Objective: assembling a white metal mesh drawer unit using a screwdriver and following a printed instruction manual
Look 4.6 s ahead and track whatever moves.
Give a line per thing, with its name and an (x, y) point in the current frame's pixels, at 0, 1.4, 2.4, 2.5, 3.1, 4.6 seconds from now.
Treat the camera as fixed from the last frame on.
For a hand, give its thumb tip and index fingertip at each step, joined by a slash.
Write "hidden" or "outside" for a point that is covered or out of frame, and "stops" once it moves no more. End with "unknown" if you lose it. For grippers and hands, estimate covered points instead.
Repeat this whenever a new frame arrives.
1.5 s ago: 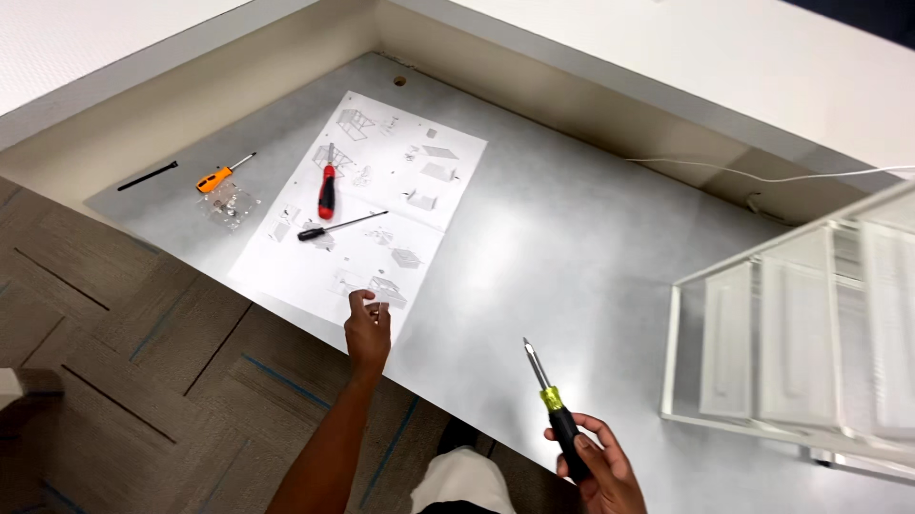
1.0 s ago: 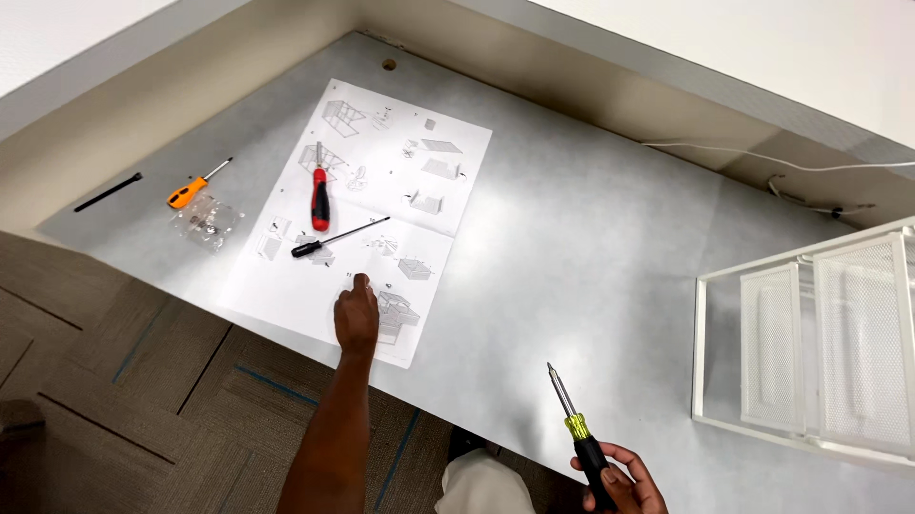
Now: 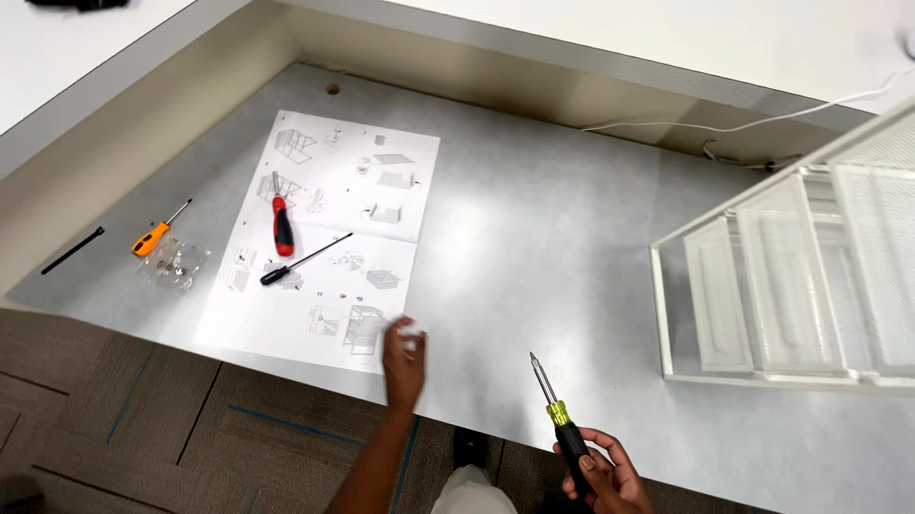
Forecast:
black and yellow screwdriver: (560, 420) (815, 464) outside outside outside outside
white mesh drawer unit: (801, 271) (801, 271) (801, 271) (839, 199) (810, 197) (910, 236)
left hand: (419, 334)/(408, 322) (830, 455)/(828, 459) outside/(906, 371) outside/(900, 355) (777, 296)/(767, 265) outside/(892, 372)
right hand: (584, 459)/(577, 433) outside outside outside outside outside

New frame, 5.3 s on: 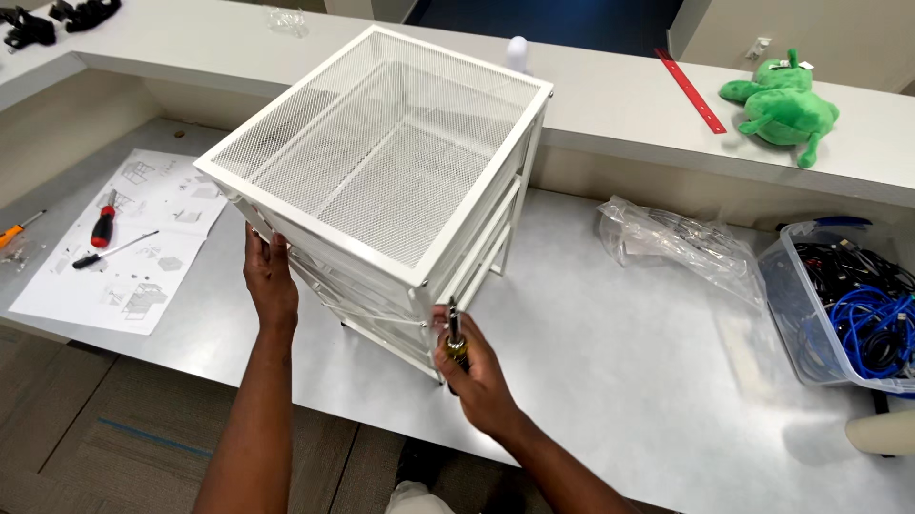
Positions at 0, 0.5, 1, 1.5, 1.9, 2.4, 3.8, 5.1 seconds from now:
black and yellow screwdriver: (456, 347) (381, 352) (413, 381) (377, 366) (358, 362) (370, 359) (319, 347) (263, 354)
white mesh drawer unit: (386, 200) (371, 198) (381, 178) stops
small metal screw: hidden hidden (305, 280) (305, 280) (305, 280) (308, 282) (265, 273) (186, 269)
left hand: (278, 232)/(259, 204) (236, 209)/(210, 187) (259, 303)/(264, 298) (292, 293)/(289, 275) (279, 280)/(303, 314) (282, 281)/(307, 317) (245, 272)/(295, 276) (233, 326)/(283, 333)
right hand: (438, 347)/(430, 312) (363, 360)/(356, 320) (411, 384)/(399, 393) (376, 377)/(360, 344) (354, 373)/(342, 333) (383, 351)/(340, 368) (330, 345)/(319, 334) (287, 378)/(291, 364)

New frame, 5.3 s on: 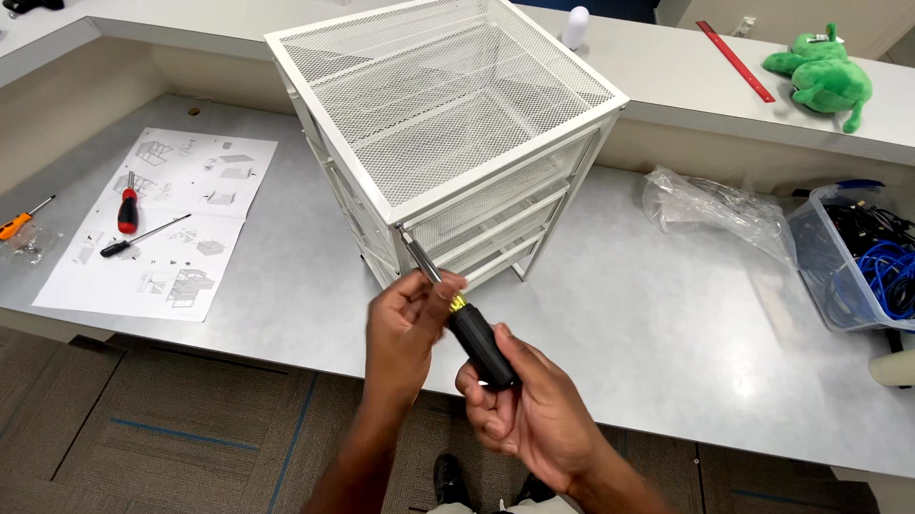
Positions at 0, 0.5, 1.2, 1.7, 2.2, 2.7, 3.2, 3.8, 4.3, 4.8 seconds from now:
black and yellow screwdriver: (459, 308) (452, 296) (454, 304) (448, 302) (441, 302) (435, 299) (429, 299) (434, 303) (432, 298) (428, 296)
left hand: (457, 287)/(472, 290) (396, 240)/(394, 236) (453, 298)/(462, 292) (403, 273)/(388, 260) (419, 283)/(441, 261) (418, 291)/(435, 258) (421, 290)/(437, 271) (421, 286)/(435, 269) (410, 290)/(425, 258) (408, 289)/(430, 258)
right hand: (501, 327)/(462, 340) (462, 349)/(463, 295) (472, 369)/(475, 317) (458, 369)/(487, 333) (490, 329)/(471, 319) (456, 360)/(483, 320) (453, 360)/(449, 322) (445, 363)/(465, 329) (455, 347)/(459, 336) (461, 343)/(454, 320)

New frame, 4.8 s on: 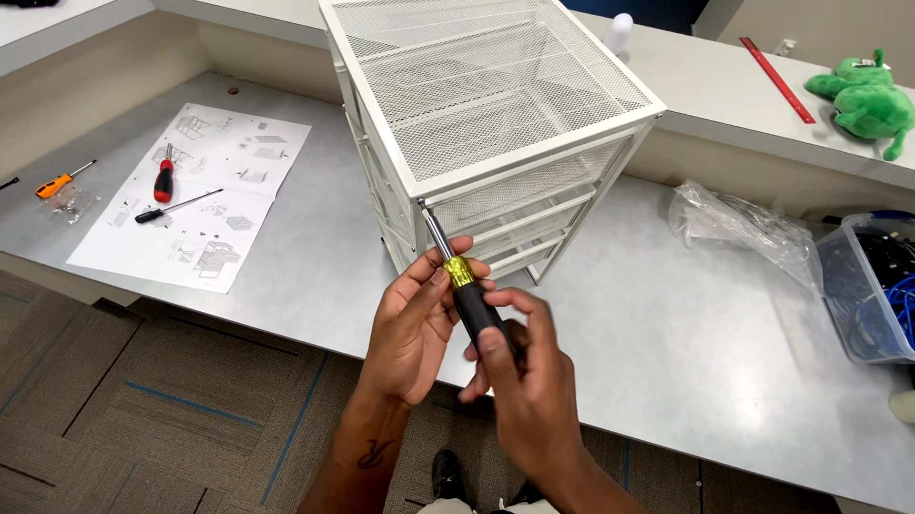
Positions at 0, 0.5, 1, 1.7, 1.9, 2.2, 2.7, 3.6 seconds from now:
black and yellow screwdriver: (463, 280) (464, 275) (458, 274) (461, 278) (460, 275) (461, 276) (475, 278) (482, 354)
small metal screw: (420, 201) (420, 201) (420, 201) (420, 201) (420, 201) (422, 198) (457, 203) (442, 305)
left hand: (445, 270)/(466, 244) (445, 267)/(459, 231) (440, 261)/(455, 234) (456, 257)/(466, 232) (433, 241)/(454, 226) (412, 202)/(426, 198) (419, 200)/(435, 194) (401, 292)/(412, 279)
right hand: (495, 327)/(486, 306) (472, 337)/(483, 300) (460, 347)/(484, 285) (499, 309)/(486, 293) (497, 306)/(489, 300) (486, 315)/(493, 298) (502, 316)/(506, 297) (519, 374)/(503, 349)

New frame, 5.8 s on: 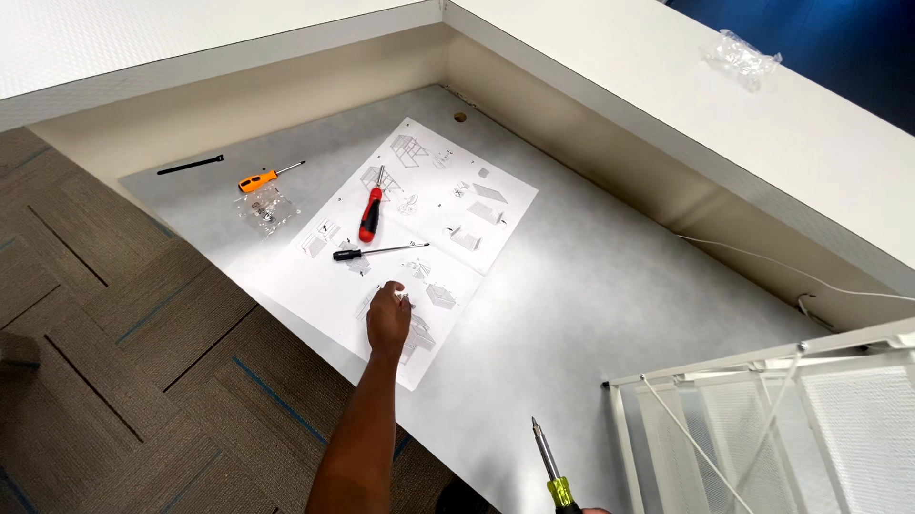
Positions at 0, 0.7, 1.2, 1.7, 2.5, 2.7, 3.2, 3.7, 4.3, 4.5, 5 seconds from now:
left hand: (404, 303)/(403, 294) outside outside outside outside outside outside outside outside outside outside

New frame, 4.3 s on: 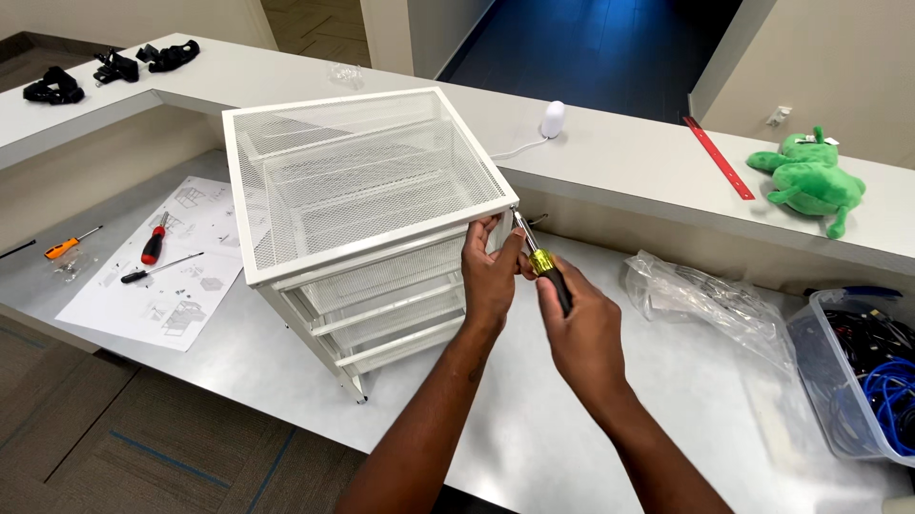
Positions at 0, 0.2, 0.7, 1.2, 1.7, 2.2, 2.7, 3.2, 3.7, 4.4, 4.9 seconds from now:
right hand: (542, 280)/(540, 263) (542, 289)/(542, 250) (539, 279)/(521, 272) (536, 296)/(550, 258) (554, 278)/(533, 281) (559, 291)/(561, 272) (545, 295)/(552, 272) (565, 281)/(531, 280) (541, 288)/(565, 264) (551, 281)/(558, 250) (573, 289)/(554, 298)

